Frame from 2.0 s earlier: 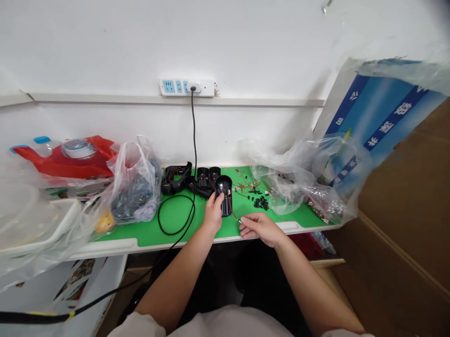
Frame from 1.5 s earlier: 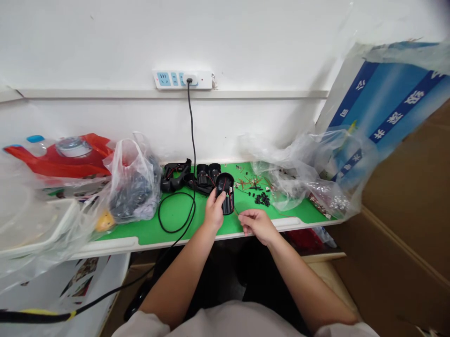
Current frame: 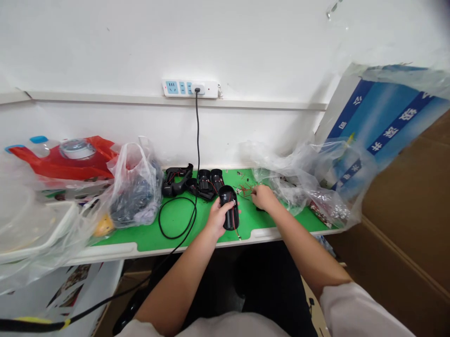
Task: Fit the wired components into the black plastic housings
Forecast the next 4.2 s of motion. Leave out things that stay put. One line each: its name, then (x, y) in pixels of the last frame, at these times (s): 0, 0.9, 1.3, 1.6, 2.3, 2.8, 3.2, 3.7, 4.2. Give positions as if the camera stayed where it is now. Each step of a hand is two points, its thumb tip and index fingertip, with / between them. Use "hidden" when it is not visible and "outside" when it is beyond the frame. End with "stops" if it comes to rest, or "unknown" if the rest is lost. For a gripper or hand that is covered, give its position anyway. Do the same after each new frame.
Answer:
black plastic housing with wire: (229, 207) (233, 211) (232, 211) (234, 212) (235, 214) (234, 213) (236, 213) (237, 220) (230, 236)
left hand: (234, 202)/(231, 198) (240, 205)/(233, 200) (239, 207)/(233, 198) (240, 209)/(232, 194) (241, 211)/(235, 195) (239, 211)/(233, 197) (240, 212)/(235, 197) (246, 218)/(242, 205) (239, 253)/(235, 223)
right hand: (252, 197)/(252, 198) (248, 206)/(247, 202) (249, 209)/(246, 206) (247, 210)/(246, 206) (246, 211)/(244, 209) (242, 213)/(241, 223) (242, 216)/(238, 221) (252, 205)/(247, 192) (235, 237)/(233, 217)

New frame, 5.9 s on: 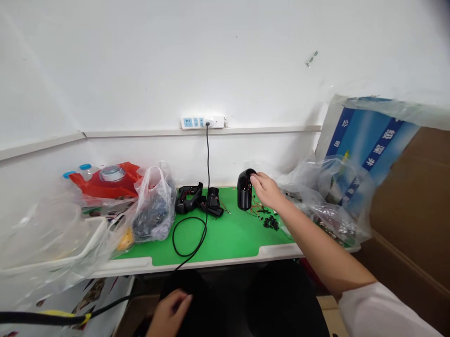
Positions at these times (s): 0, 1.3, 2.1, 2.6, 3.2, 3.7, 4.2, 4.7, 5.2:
black plastic housing with wire: (245, 190) (241, 218) (238, 222) (238, 224) (240, 225) stops
left hand: (190, 301)/(187, 314) (242, 216)/(243, 212) (243, 217)/(240, 215) (243, 219)/(240, 216) (247, 221)/(242, 216) (249, 223)/(243, 216) (250, 224)/(243, 208) stops
right hand: (252, 179)/(248, 184) (268, 225)/(267, 228) (266, 230)/(265, 232) (260, 222)/(259, 218) (258, 222)/(257, 219) (257, 224)/(255, 221) (255, 226)/(252, 225) (254, 226)/(253, 226) (251, 226)/(253, 238)

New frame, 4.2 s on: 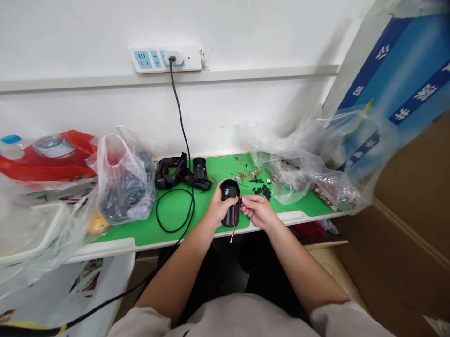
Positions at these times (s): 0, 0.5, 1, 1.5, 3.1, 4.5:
black plastic housing with wire: (230, 203) (231, 204) (230, 202) (230, 203) (225, 225) hidden
black plastic housing with wire: (200, 168) (200, 168) (200, 168) (200, 168) (200, 168) (225, 163)
left hand: (238, 199)/(229, 181) (237, 201)/(231, 182) (235, 200)/(229, 182) (236, 201)/(230, 184) (235, 234)/(234, 211) (159, 288)/(160, 282)
right hand: (243, 200)/(240, 199) (242, 201)/(241, 200) (239, 200)/(240, 213) (238, 205)/(237, 214) (230, 223)/(225, 205) (218, 177)/(233, 156)

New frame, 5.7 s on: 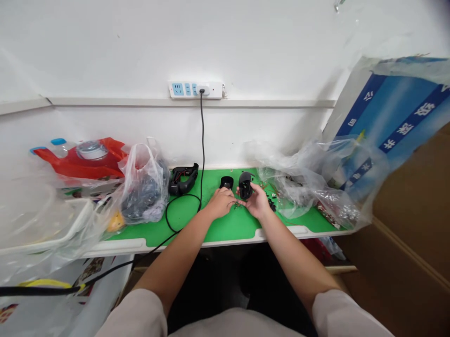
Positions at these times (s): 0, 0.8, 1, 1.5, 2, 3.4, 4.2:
black plastic housing with wire: (245, 186) (243, 185) (247, 185) (243, 190) (228, 195) (229, 193) (229, 198)
left hand: (234, 203)/(239, 204) (229, 191)/(231, 190) (226, 189)/(227, 189) (228, 196)/(231, 185) (227, 191)/(230, 185) (228, 193)/(230, 186) (232, 197)/(233, 190)
right hand: (250, 184)/(244, 185) (250, 186)/(247, 180) (255, 185)/(252, 179) (241, 201)/(255, 177) (253, 203)/(261, 186) (247, 213)/(246, 215) (264, 206)/(261, 204)

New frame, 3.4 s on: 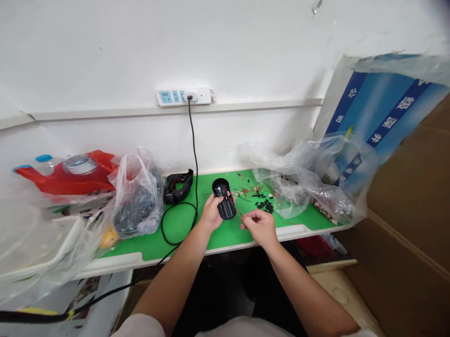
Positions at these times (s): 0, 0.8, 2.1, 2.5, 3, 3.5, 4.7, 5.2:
black plastic housing with wire: (224, 199) (225, 204) (229, 211) (229, 211) (230, 212) stops
left hand: (224, 198)/(226, 192) (228, 203)/(229, 195) (237, 206)/(231, 197) (237, 206)/(232, 197) (237, 208)/(231, 192) (237, 208)/(231, 191) (236, 209)/(232, 194) (240, 211)/(237, 202)
right hand: (244, 218)/(243, 220) (261, 209)/(258, 207) (246, 204)/(245, 200) (244, 207)/(243, 204) (242, 208)/(242, 207) (241, 208)/(241, 207) (238, 215)/(236, 221) (253, 199)/(244, 197)

